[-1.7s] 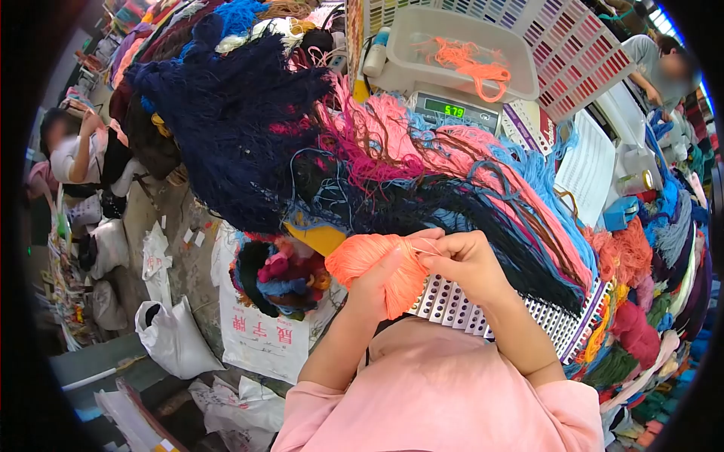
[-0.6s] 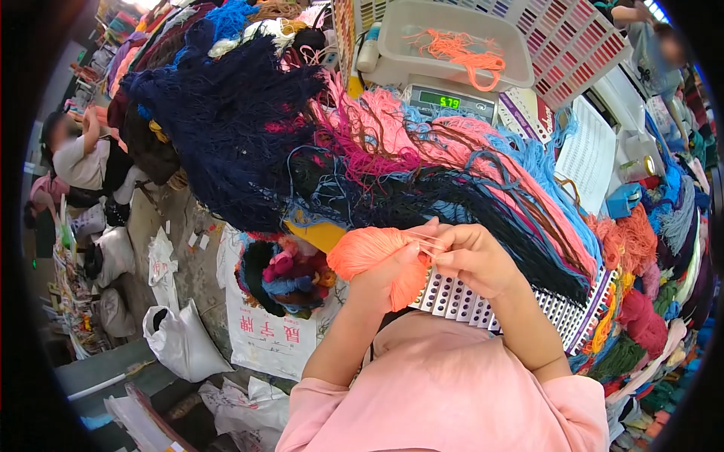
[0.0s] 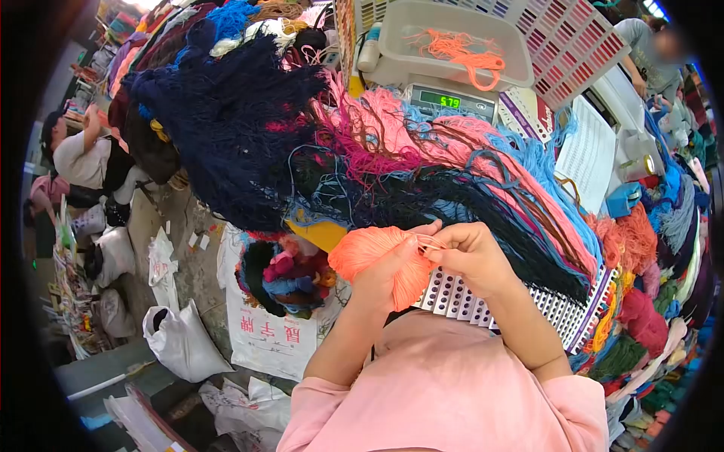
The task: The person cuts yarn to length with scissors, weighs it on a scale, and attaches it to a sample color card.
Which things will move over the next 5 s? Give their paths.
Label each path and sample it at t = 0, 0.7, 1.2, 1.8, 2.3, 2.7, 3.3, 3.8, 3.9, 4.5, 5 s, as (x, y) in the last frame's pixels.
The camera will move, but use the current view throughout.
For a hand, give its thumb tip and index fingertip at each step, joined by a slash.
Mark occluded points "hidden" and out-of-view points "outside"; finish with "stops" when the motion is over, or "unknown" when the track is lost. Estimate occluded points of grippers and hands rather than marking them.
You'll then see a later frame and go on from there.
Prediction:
large coral yarn hank: (378, 260) (297, 291) (308, 298) (329, 299) (332, 301) (293, 303) (334, 305) (361, 295) (377, 292) (383, 289) (365, 281)
small coral yarn bundle: (464, 54) (464, 54) (464, 54) (464, 54) (464, 54) (443, 139) (371, 267) hidden hidden hidden hidden
left hand: (412, 238)/(432, 226) (240, 310)/(243, 315) (286, 320)/(297, 318) (321, 313)/(335, 318) (320, 317)/(331, 323) (262, 328)/(278, 336) (327, 295)/(348, 301) (351, 272)/(399, 252) (365, 269)/(420, 240) (406, 272)/(422, 248) (355, 262)/(368, 262)
right hand: (431, 251)/(431, 257) (630, 125)/(625, 125) unknown

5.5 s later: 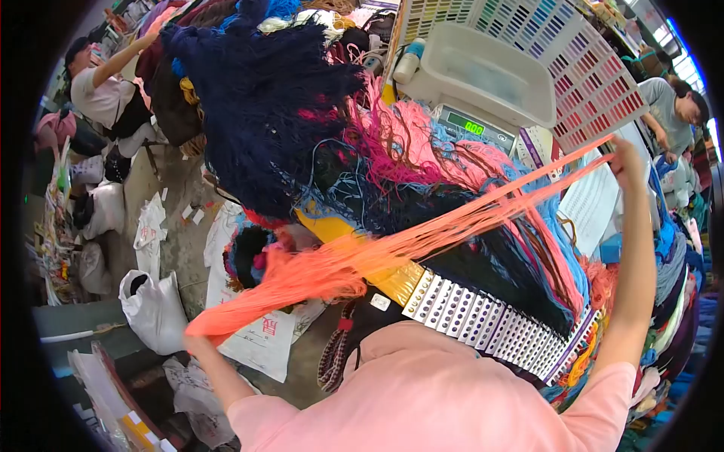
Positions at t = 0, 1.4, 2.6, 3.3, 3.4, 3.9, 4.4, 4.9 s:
large coral yarn hank: (277, 288) (348, 286) (388, 254) (379, 250) (379, 254) (356, 258) (373, 271) (397, 269)
small coral yarn bundle: (486, 209) (499, 83) (499, 83) (499, 83) (499, 83) (423, 166) (431, 185) (441, 180)
left hand: (193, 319)/(196, 315) (358, 304)/(368, 310) (432, 238)/(444, 231) (402, 229)/(421, 220) (397, 240)/(415, 231) (332, 239)/(354, 244) (354, 247)/(371, 246) (399, 251)/(442, 226)
right hand: (612, 136)/(610, 140) (466, 132)/(467, 112) (444, 252)/(436, 251) (478, 199)/(479, 190) (505, 163)/(506, 153) (418, 303)/(417, 301) (435, 262)/(433, 249) (432, 262)/(425, 258)

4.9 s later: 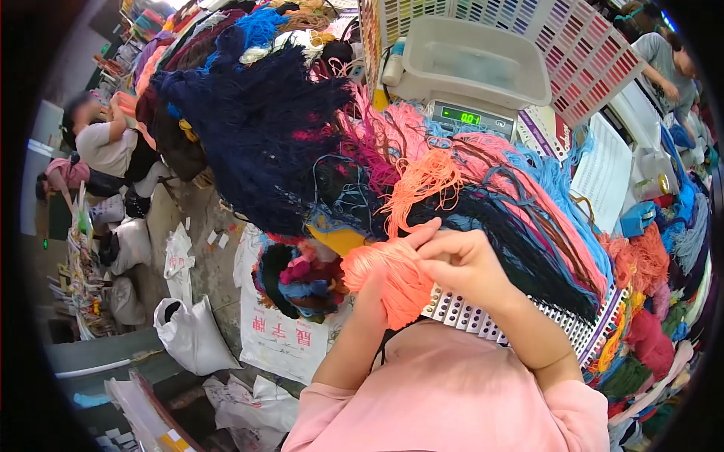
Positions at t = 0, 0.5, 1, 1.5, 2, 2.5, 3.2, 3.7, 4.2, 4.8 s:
large coral yarn hank: (388, 278) (387, 279) (375, 276) (311, 302) (302, 307) (322, 296) (361, 269) (385, 255) (389, 259) (391, 260)
small coral yarn bundle: hidden hidden hidden (493, 191) (492, 85) outside (484, 71) stops
left hand: (384, 262)/(433, 229) (401, 265)/(425, 241) (372, 255)/(386, 253) (237, 340)/(241, 336) (269, 315)/(273, 316) (296, 308)/(306, 303) (391, 258)/(404, 255) (429, 234)/(444, 217) (422, 237)/(446, 225) (429, 241)/(445, 226)
right hand: (425, 266)/(418, 264) (439, 263)/(432, 263) (447, 255)/(440, 254) (610, 98)/(609, 100) unknown

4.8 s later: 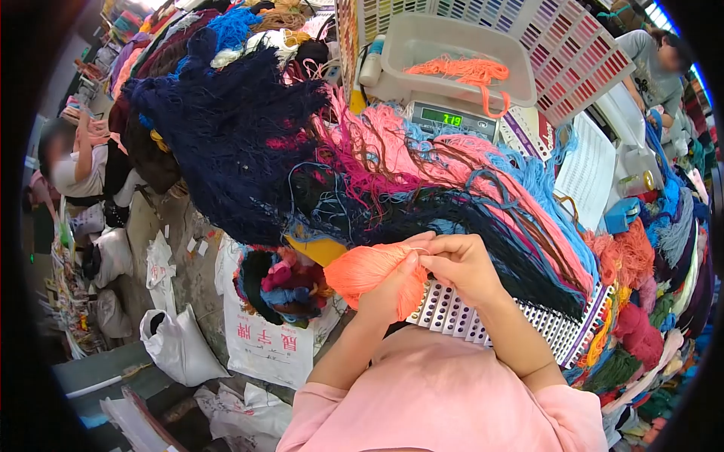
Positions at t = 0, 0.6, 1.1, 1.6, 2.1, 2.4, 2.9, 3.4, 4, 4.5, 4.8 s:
large coral yarn hank: (373, 276) (335, 281) (316, 303) (356, 310) (374, 304) (385, 311) (377, 306) (378, 304) (330, 308) (280, 306) (263, 319)
small coral yarn bundle: (466, 73) (466, 73) (413, 178) (374, 202) (377, 201) (386, 201) (381, 198) (380, 198) (364, 204) hidden hidden
small coral yarn bundle: hidden hidden hidden hidden hidden hidden hidden hidden hidden (475, 187) (452, 153)
left hand: (413, 256)/(428, 238) (326, 255)/(329, 267) (292, 288)/(300, 301) (361, 287)/(373, 304) (370, 283)/(410, 254) (390, 300)/(432, 261) (410, 291)/(427, 272) (404, 287)/(419, 262) (305, 282)/(308, 305) (208, 352)/(213, 350) (224, 340)/(227, 341)
right hand: (426, 260)/(420, 258) (473, 212)/(473, 214) (408, 318)/(403, 320) (423, 289)/(384, 245) (437, 283)/(430, 263) (431, 298)/(422, 292) (431, 293)/(422, 293) (423, 291)/(414, 288) (428, 289)/(429, 287) (589, 91)/(586, 96) outside

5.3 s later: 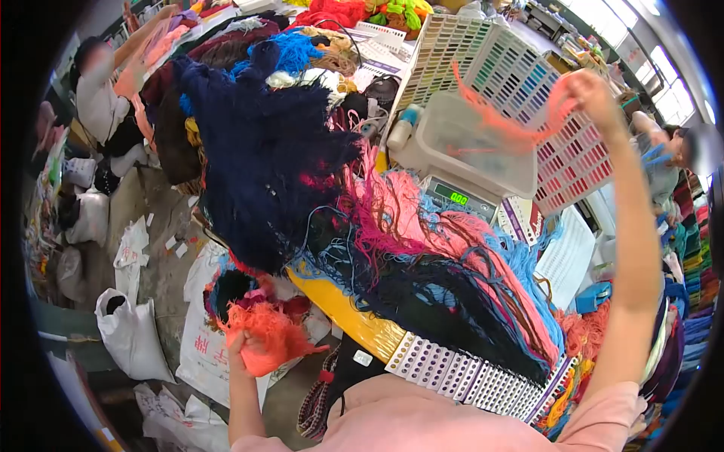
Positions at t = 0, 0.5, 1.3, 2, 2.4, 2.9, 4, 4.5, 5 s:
large coral yarn hank: (266, 337) (332, 336) (338, 346) (337, 349) (334, 345) (344, 347) (391, 322) stops
small coral yarn bundle: (518, 127) (494, 155) (516, 148) (517, 94) (538, 82) (485, 147) (492, 158) stops
left hand: (239, 331)/(245, 335) (331, 330)/(335, 340) (336, 335)/(343, 339) (327, 346)/(338, 350) (325, 342)/(335, 349) (354, 350)/(361, 357) (420, 307)/(438, 298) (426, 308)/(441, 301) (426, 309)/(436, 303)
right hand: (571, 81)/(565, 83) (478, 247)/(482, 236) (467, 192)/(463, 196) outside (602, 14)/(595, 17) (495, 184)/(494, 179) (440, 320)/(434, 318) stops

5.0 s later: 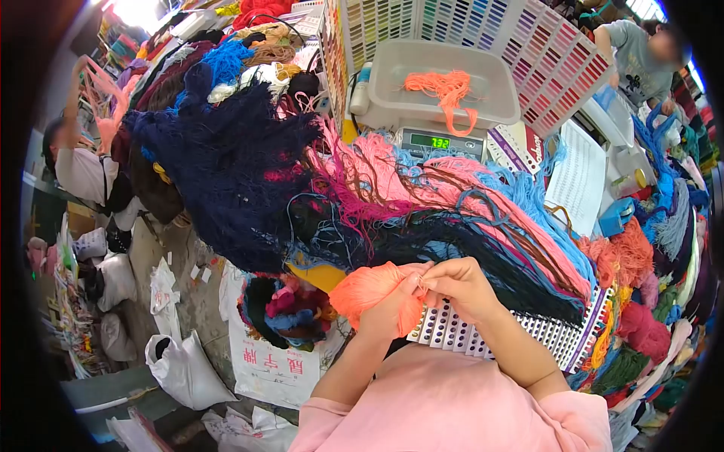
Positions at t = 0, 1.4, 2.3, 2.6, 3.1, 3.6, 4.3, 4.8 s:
large coral yarn hank: (376, 295) (319, 337) (299, 339) (279, 349) (385, 306) (390, 311) (381, 324) (393, 318)
small coral yarn bundle: (446, 90) (368, 245) (503, 259) (602, 314) (521, 326) (515, 324) (508, 326) (507, 323)
left hand: (414, 276)/(426, 267) (341, 354)/(354, 342) (233, 324)/(236, 321) (281, 327)/(278, 342) (424, 313)/(419, 317) (426, 314)/(426, 321) (400, 320)/(404, 323) (416, 322)/(422, 319)
right hand: (431, 281)/(422, 283) (411, 359)/(403, 352) (646, 313)/(644, 315) (623, 299)/(620, 290) (436, 315)/(442, 311) (425, 339)/(434, 314) (432, 326)/(439, 314) (432, 318)/(429, 317)

